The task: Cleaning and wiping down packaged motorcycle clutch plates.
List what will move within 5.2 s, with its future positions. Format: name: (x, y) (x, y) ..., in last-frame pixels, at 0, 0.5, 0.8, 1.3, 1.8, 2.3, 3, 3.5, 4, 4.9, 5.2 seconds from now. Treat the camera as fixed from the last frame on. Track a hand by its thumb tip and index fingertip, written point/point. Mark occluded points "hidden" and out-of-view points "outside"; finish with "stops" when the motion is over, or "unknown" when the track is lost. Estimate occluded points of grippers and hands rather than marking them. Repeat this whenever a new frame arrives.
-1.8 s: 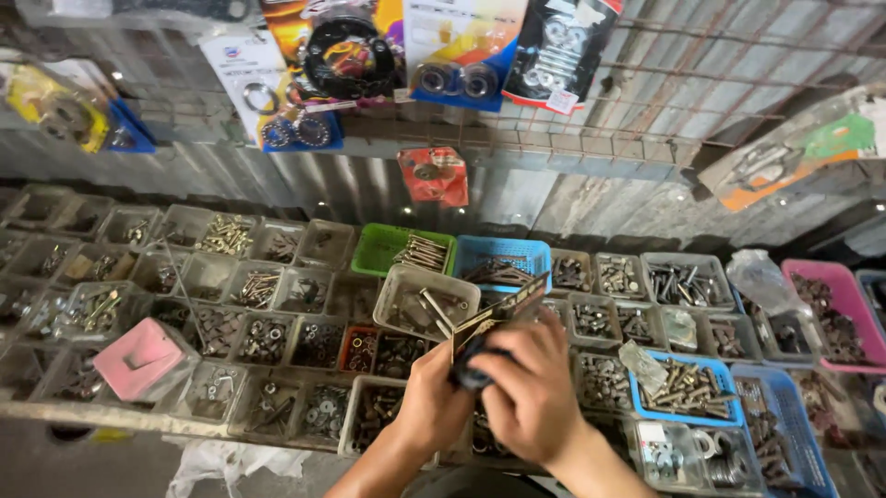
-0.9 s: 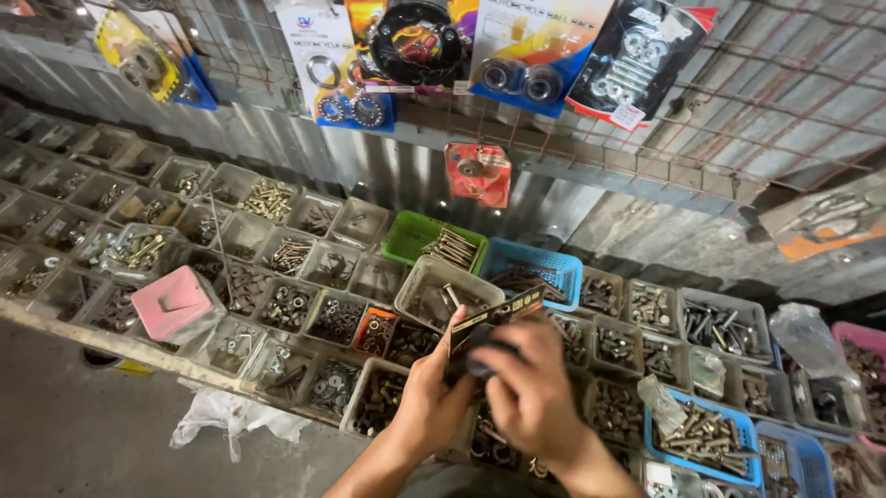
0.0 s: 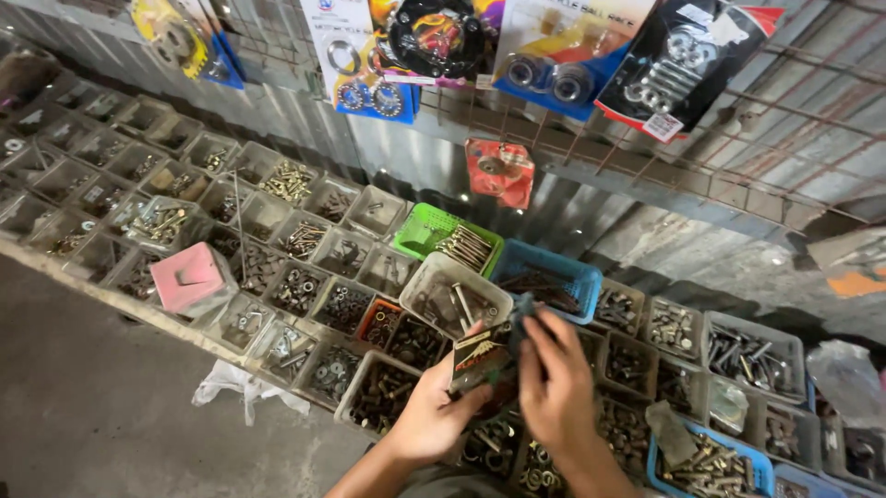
packaged clutch plates with red and black card: (485, 367) (475, 369) (500, 351) (484, 307) (476, 328) (455, 304) (467, 328) (472, 319) (468, 311) (485, 320) (493, 339)
dark blue wiping cloth: (521, 326) (506, 341) (457, 352) (479, 319) (519, 334) (485, 329) (484, 367) (475, 344) (462, 375) (469, 371) (514, 343)
left hand: (480, 400)/(490, 335) (476, 395)/(485, 330) (464, 390)/(491, 329) (459, 317)/(470, 276) (441, 312)/(459, 296) (428, 347)/(435, 302) (430, 298)/(473, 297) (476, 374)/(485, 334) (448, 330)/(471, 329) (446, 317)/(477, 331) (461, 331)/(486, 352)
right hand: (523, 348)/(524, 319) (496, 367)/(499, 338) (460, 384)/(454, 351) (463, 361)/(482, 318) (525, 362)/(519, 325) (488, 366)/(482, 312) (487, 405)/(474, 358) (487, 388)/(470, 347) (478, 400)/(465, 362) (482, 396)/(466, 360) (522, 361)/(512, 328)

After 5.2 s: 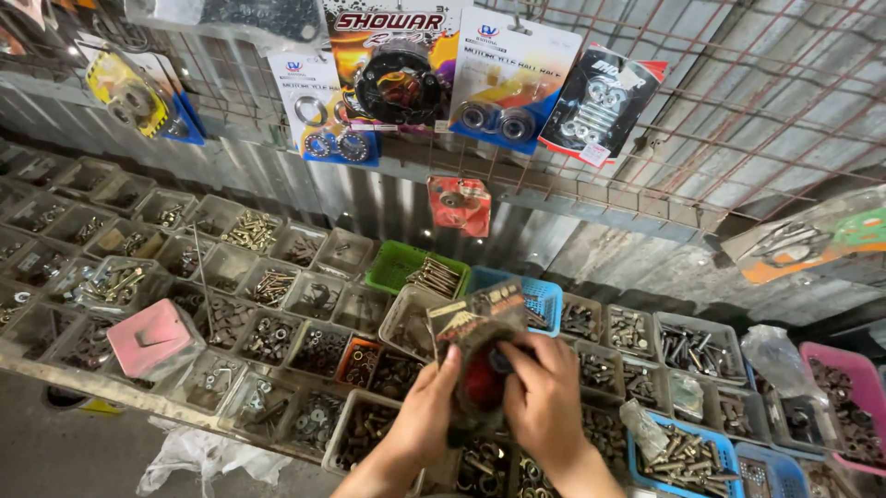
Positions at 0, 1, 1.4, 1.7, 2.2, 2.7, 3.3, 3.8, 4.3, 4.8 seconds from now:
packaged clutch plates with red and black card: (480, 360) (477, 370) (463, 370) (436, 351) (366, 302) (361, 315) (370, 311) (360, 302) (370, 302) (373, 308)
dark blue wiping cloth: (503, 360) (494, 389) (475, 415) (436, 384) (330, 330) (326, 321) (365, 290) (356, 288) (342, 305) (332, 317)
left hand: (450, 355)/(475, 373) (476, 405)/(483, 381) (457, 393)/(470, 376) (420, 369)/(435, 355) (331, 290)/(352, 306) (333, 290)/(351, 302) (348, 284)/(366, 294) (341, 282)/(362, 291) (343, 287)/(367, 298) (344, 292)/(360, 305)
right hand: (512, 375)/(499, 345) (509, 409)/(493, 368) (475, 428)/(471, 401) (442, 406)/(430, 375) (326, 353)/(328, 329) (318, 344)/(327, 322) (364, 313)/(371, 287) (358, 315)/(357, 289) (336, 331)/(335, 309) (332, 348)/(331, 318)

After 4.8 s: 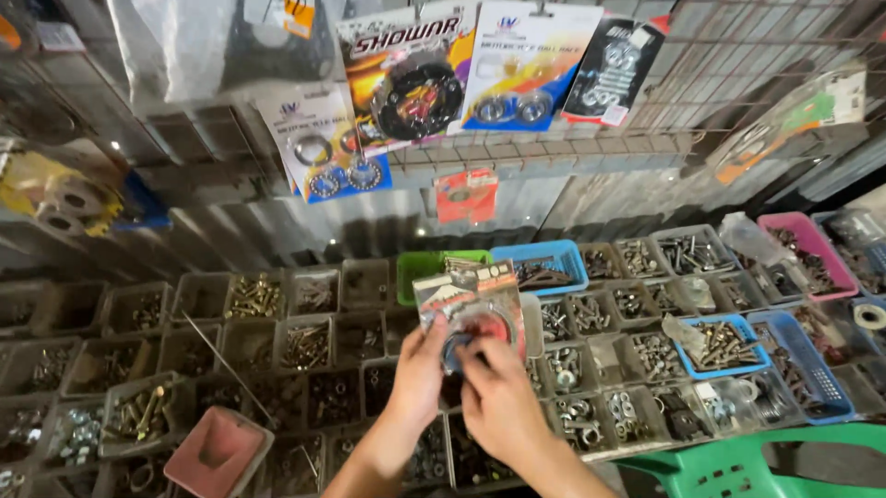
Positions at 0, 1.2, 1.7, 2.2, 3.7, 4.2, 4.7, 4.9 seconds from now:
packaged clutch plates with red and black card: (473, 326) (533, 330) (667, 310) (693, 328) (700, 325) (674, 310) (605, 324) (584, 328)
dark blue wiping cloth: (455, 354) (562, 347) (689, 353) (701, 373) (707, 324) (686, 324) (619, 344) (589, 375)
left hand: (438, 323)/(456, 329) (498, 323)/(518, 319) (637, 311)/(647, 305) (661, 332)/(677, 328) (674, 328)/(694, 334) (647, 323)/(669, 330) (579, 337)/(595, 333) (554, 335)/(574, 334)
right hand: (472, 384)/(456, 355) (575, 362)/(565, 348) (706, 364)/(688, 347) (720, 387)/(698, 367) (719, 338)/(711, 309) (704, 344)/(692, 310) (639, 370)/(622, 337) (613, 387)/(591, 352)

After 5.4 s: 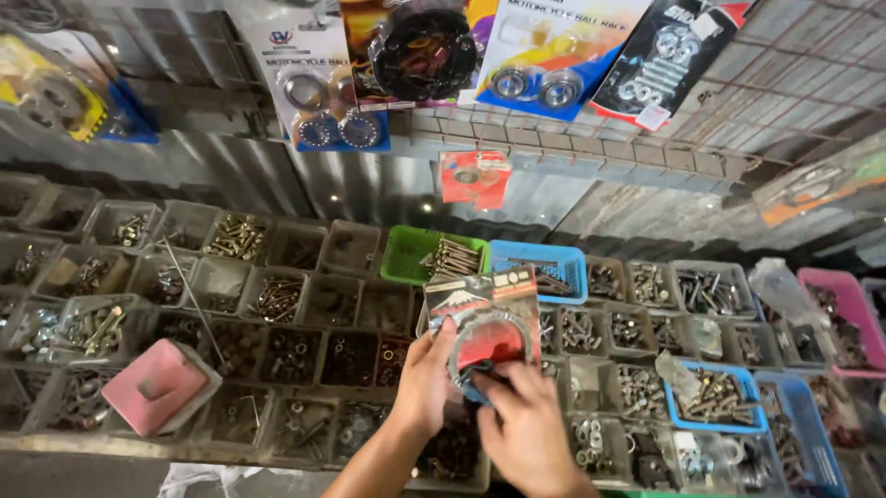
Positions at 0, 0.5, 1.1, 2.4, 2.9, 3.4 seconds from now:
packaged clutch plates with red and black card: (485, 336) (461, 344) (447, 346) (590, 345) (551, 323) (545, 318)
dark blue wiping cloth: (476, 380) (437, 380) (449, 354) (624, 309) (589, 408) (569, 353)
left hand: (444, 327)/(467, 337) (424, 332)/(451, 338) (417, 340)/(445, 347) (576, 380)/(582, 360) (499, 341)/(532, 300) (490, 312)/(515, 290)
right hand: (486, 408)/(473, 379) (441, 411)/(433, 375) (460, 385)/(448, 341) (631, 325)/(633, 289) (610, 421)/(593, 402) (572, 364)/(564, 339)

